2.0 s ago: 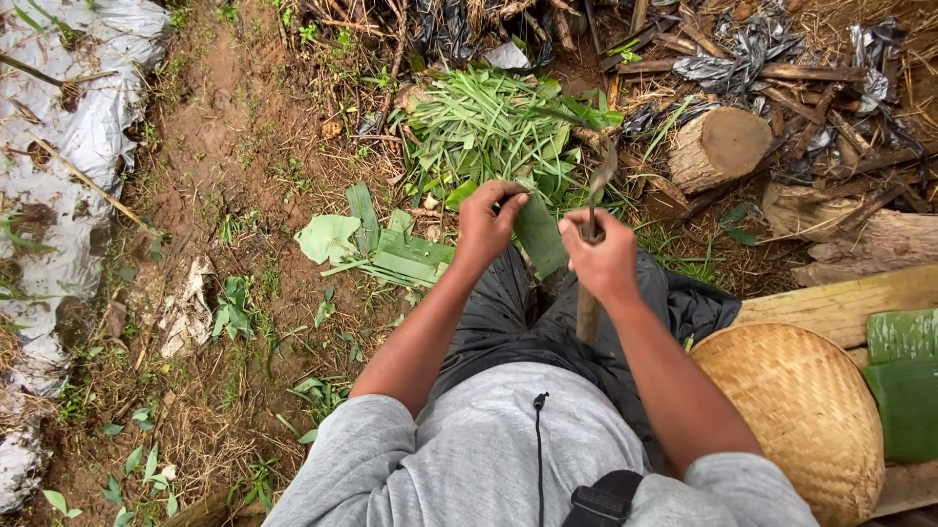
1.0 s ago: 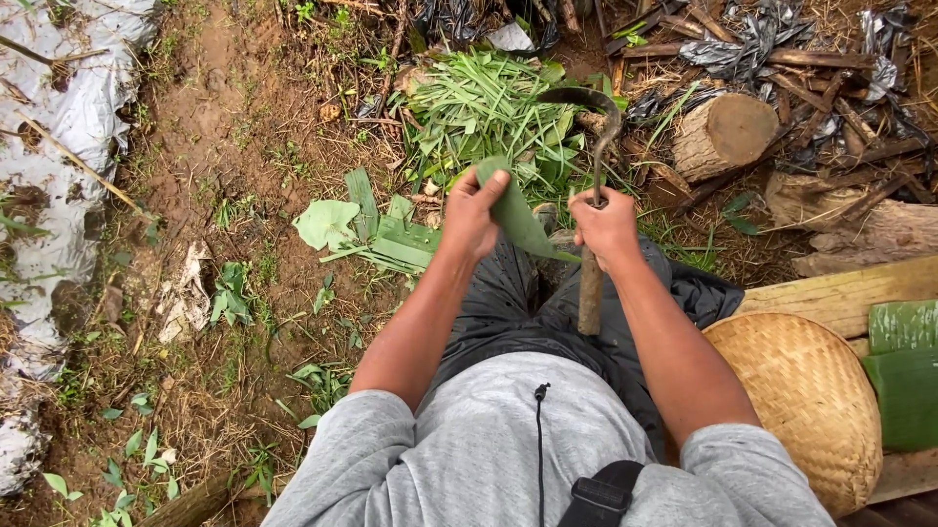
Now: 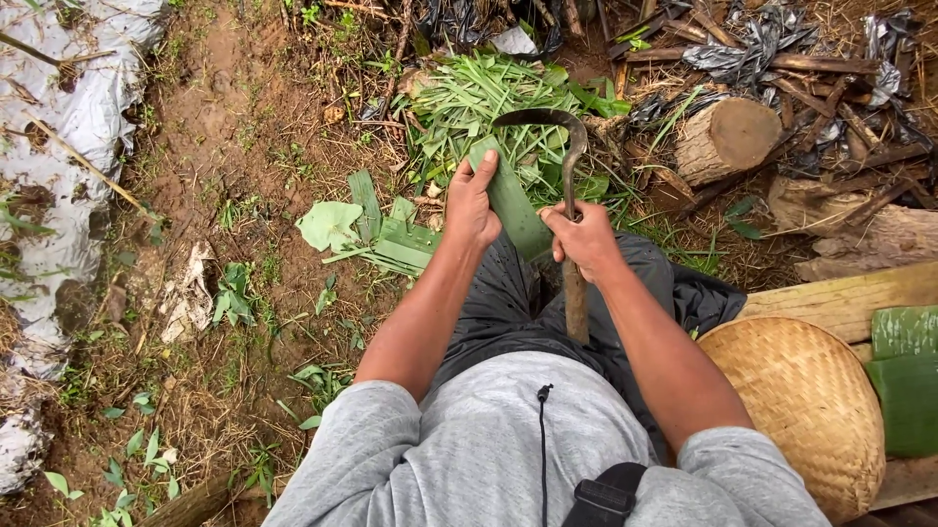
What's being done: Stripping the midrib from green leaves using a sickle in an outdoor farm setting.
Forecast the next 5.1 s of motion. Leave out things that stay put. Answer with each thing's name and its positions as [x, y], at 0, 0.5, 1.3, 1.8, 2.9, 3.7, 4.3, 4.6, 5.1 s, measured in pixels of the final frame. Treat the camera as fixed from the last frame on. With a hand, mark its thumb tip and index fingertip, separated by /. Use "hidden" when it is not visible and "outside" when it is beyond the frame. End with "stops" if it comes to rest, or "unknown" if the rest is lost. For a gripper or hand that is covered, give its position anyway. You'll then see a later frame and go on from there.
curved sickle with wooden handle: [569, 198] [575, 195] [646, 183] [647, 179] [567, 204] [558, 235] [549, 241] stops
long green leaf strip: [514, 202] [518, 194] [421, 161] [454, 164] [535, 225] [534, 212] [526, 206] stops
left hand: [493, 150]/[488, 155] [493, 166]/[496, 166] [427, 154]/[417, 149] [493, 191]/[482, 183] [530, 194]/[530, 183] [504, 185]/[506, 184] [501, 178]/[501, 183] stops
right hand: [544, 213]/[546, 216] [547, 214]/[552, 217] [623, 200]/[621, 201] [616, 197]/[615, 192] [547, 226]/[550, 219] [547, 248]/[550, 249] [541, 254]/[545, 253] stops

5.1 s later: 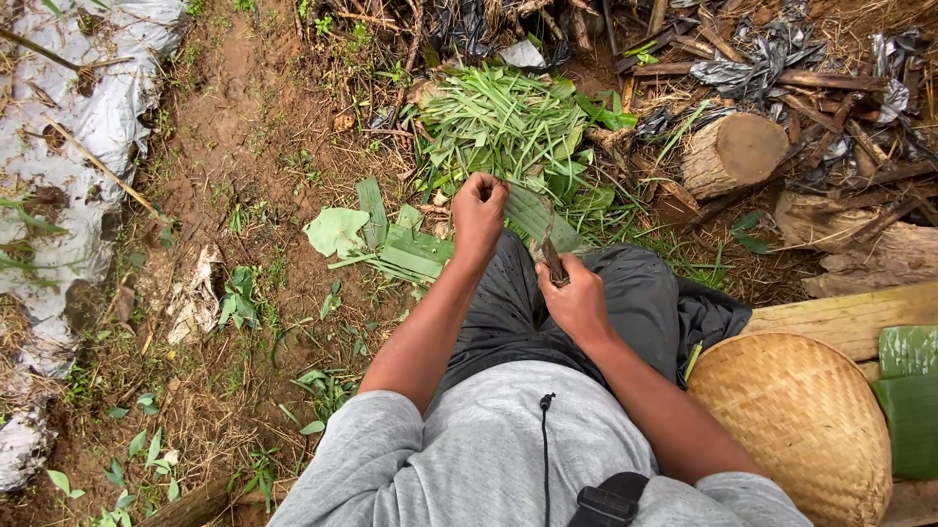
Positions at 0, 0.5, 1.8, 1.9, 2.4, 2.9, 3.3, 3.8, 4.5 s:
curved sickle with wooden handle: [550, 253] [548, 253] [551, 251] [550, 249] [594, 210] [597, 204] [607, 201] [611, 185] [649, 197]
long green leaf strip: [535, 217] [533, 213] [536, 209] [535, 208] [545, 238] [546, 245] [522, 235] [545, 230] [431, 180]
left hand: [505, 191]/[504, 193] [509, 190]/[508, 196] [512, 189]/[512, 195] [509, 186]/[509, 191] [535, 205]/[534, 202] [533, 207]/[535, 204] [485, 174]/[490, 172] [550, 250]/[546, 218] [433, 178]/[426, 177]
right hand: [541, 265]/[548, 264] [544, 264]/[550, 258] [543, 263]/[548, 258] [541, 262]/[547, 257] [565, 222]/[567, 221] [570, 222]/[568, 224] [577, 221]/[578, 221] [577, 202]/[576, 203] [624, 211]/[624, 212]

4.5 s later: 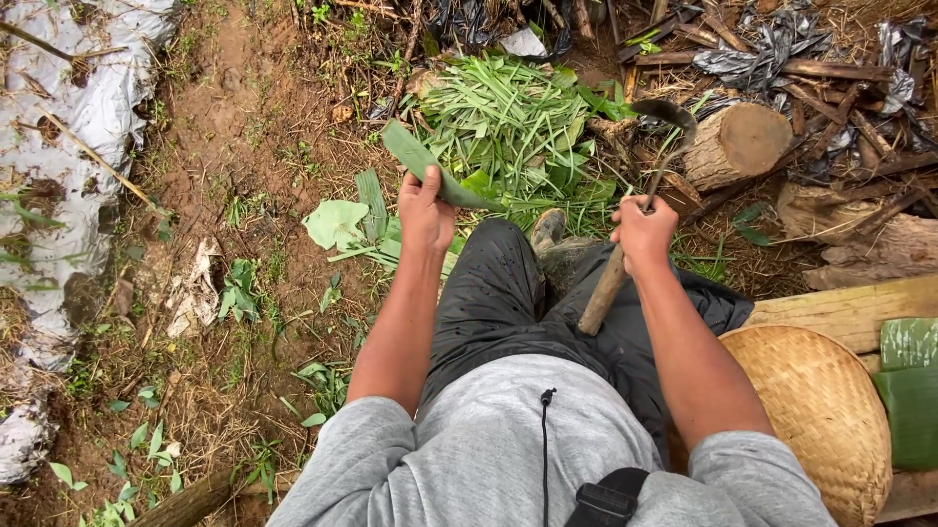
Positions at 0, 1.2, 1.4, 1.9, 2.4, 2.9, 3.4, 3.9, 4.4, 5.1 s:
curved sickle with wooden handle: [652, 187] [600, 194] [603, 188] [587, 192] [592, 198] [643, 180] [585, 185] [572, 194] [572, 217] [558, 237]
long green leaf strip: [431, 170] [467, 164] [452, 152] [496, 158] [467, 166] [457, 159] [541, 214] [541, 229] [532, 214] [540, 202]
left hand: [433, 168]/[426, 167] [449, 145]/[441, 139] [452, 147]/[443, 143] [503, 157]/[495, 148] [448, 142]/[442, 136] [468, 165]/[462, 157] [553, 221]/[548, 216] [528, 191]/[529, 185] [518, 184]/[515, 185] [514, 175]/[512, 181]
right hand: [626, 202]/[626, 202] [573, 213]/[575, 217] [575, 204]/[577, 209] [557, 200]/[561, 205] [570, 217]/[571, 220] [612, 195]/[611, 197] [553, 206]/[554, 202] [548, 219]/[548, 216] [559, 235]/[558, 235] [547, 251]/[552, 254]

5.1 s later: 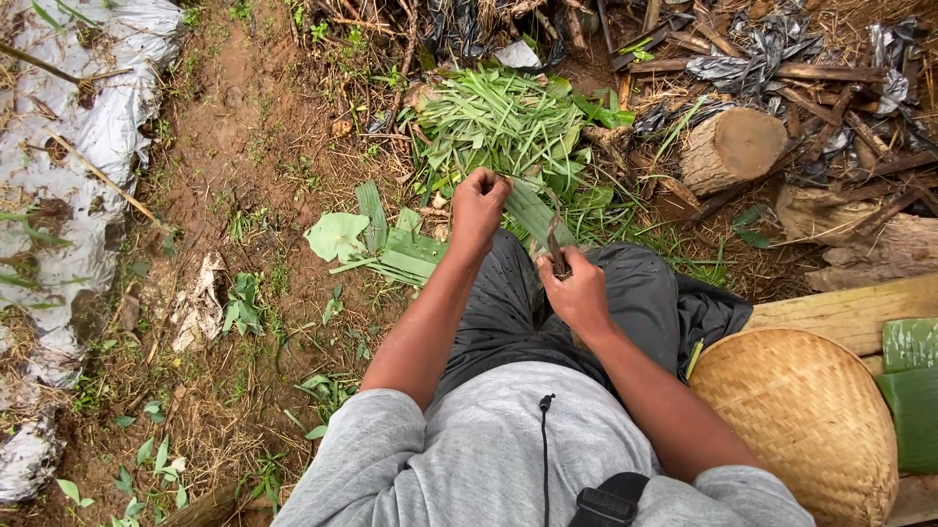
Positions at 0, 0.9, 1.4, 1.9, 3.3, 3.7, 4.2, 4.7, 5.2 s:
curved sickle with wooden handle: [554, 246] [549, 248] [547, 246] [579, 243] [556, 248] [555, 248] [549, 249] [550, 242] [567, 233]
long green leaf strip: [535, 212] [532, 209] [536, 211] [535, 209] [542, 202] [544, 203] [546, 203] [543, 198] [500, 173]
left hand: [509, 186]/[506, 192] [505, 186]/[504, 191] [507, 186]/[505, 191] [514, 184]/[511, 180] [512, 186]/[510, 190] [509, 188]/[509, 190] [509, 190]/[509, 194] [511, 179]/[511, 181] [462, 165]/[464, 163]
right hand: [543, 260]/[548, 263] [541, 260]/[548, 263] [541, 257]/[548, 257] [562, 256]/[569, 257] [545, 261]/[552, 267] [545, 260]/[551, 266] [544, 259]/[548, 261] [542, 253]/[549, 255] [555, 248]/[560, 254]

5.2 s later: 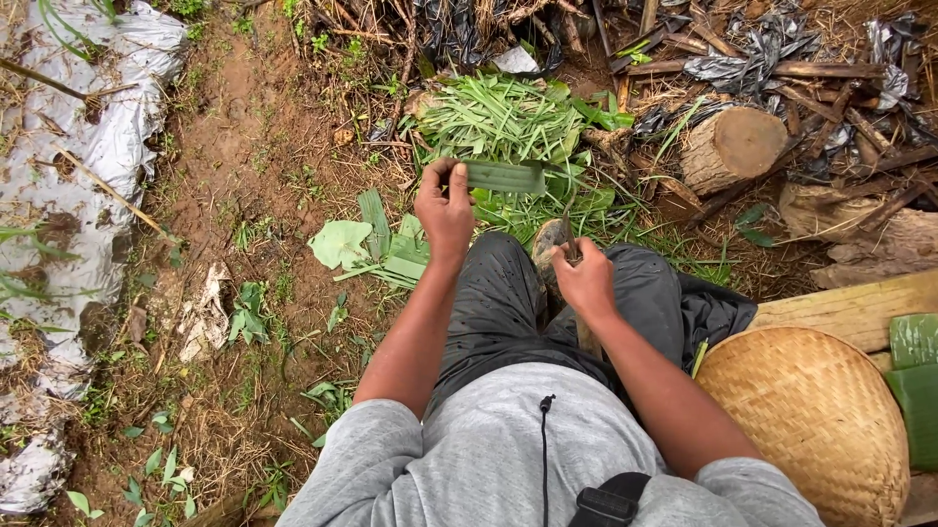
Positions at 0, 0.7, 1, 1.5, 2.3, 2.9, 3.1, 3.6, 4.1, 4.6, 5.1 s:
curved sickle with wooden handle: [569, 236] [602, 208] [594, 211] [588, 198] [594, 201] [737, 172] [716, 174] [581, 209] [569, 217] [562, 224] [559, 225]
long green leaf strip: [500, 177] [527, 214] [532, 224] [541, 249] [494, 200] [439, 192] [454, 191] [536, 227] [538, 232] stops
left hand: [462, 170]/[464, 168] [494, 189]/[496, 186] [494, 189]/[497, 185] [502, 266]/[530, 202] [493, 212]/[500, 218] [442, 205]/[450, 204] [458, 205]/[465, 210] [535, 239]/[537, 247] [524, 220]/[515, 202] [519, 207]/[518, 202] [518, 213]/[515, 207]
right hand: [556, 251]/[562, 257] [569, 228]/[581, 215] [565, 229]/[568, 222] [570, 215]/[571, 218] [571, 221]/[569, 220] [719, 178]/[723, 174] [692, 183]/[710, 175] [554, 228]/[556, 218] [550, 244]/[551, 236] stops

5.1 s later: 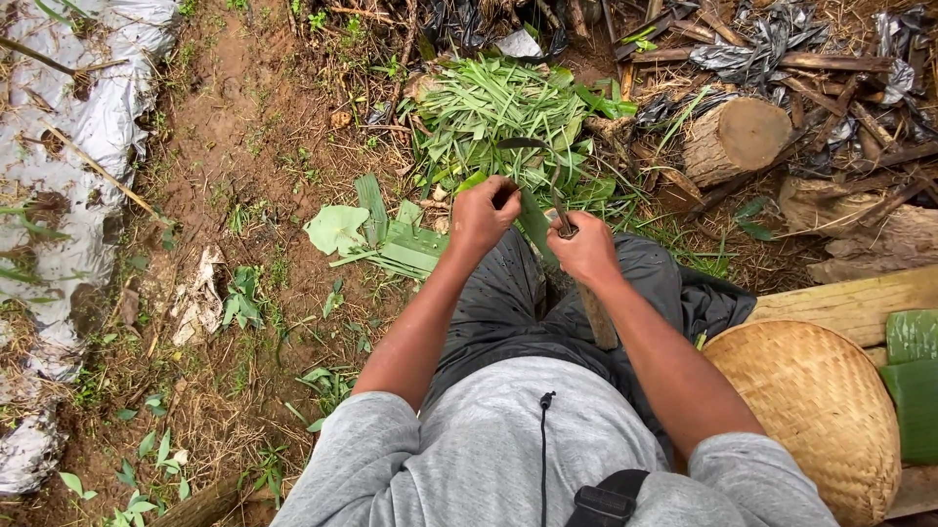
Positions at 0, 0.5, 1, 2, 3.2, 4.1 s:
curved sickle with wooden handle: [561, 214] [569, 210] [571, 211] [574, 221] [554, 243] [551, 243]
long green leaf strip: [535, 225] [540, 228] [548, 246] [535, 208] [542, 195] [547, 197]
left hand: [520, 201]/[517, 195] [508, 196]/[522, 174] [521, 205]/[524, 200] [511, 198]/[507, 186] [502, 178]/[499, 180] [501, 175]/[497, 179]
right hand: [552, 235]/[553, 233] [556, 236]/[554, 231] [553, 235]/[551, 223] [558, 238]/[557, 241] [541, 255]/[547, 257] [541, 256]/[548, 258]

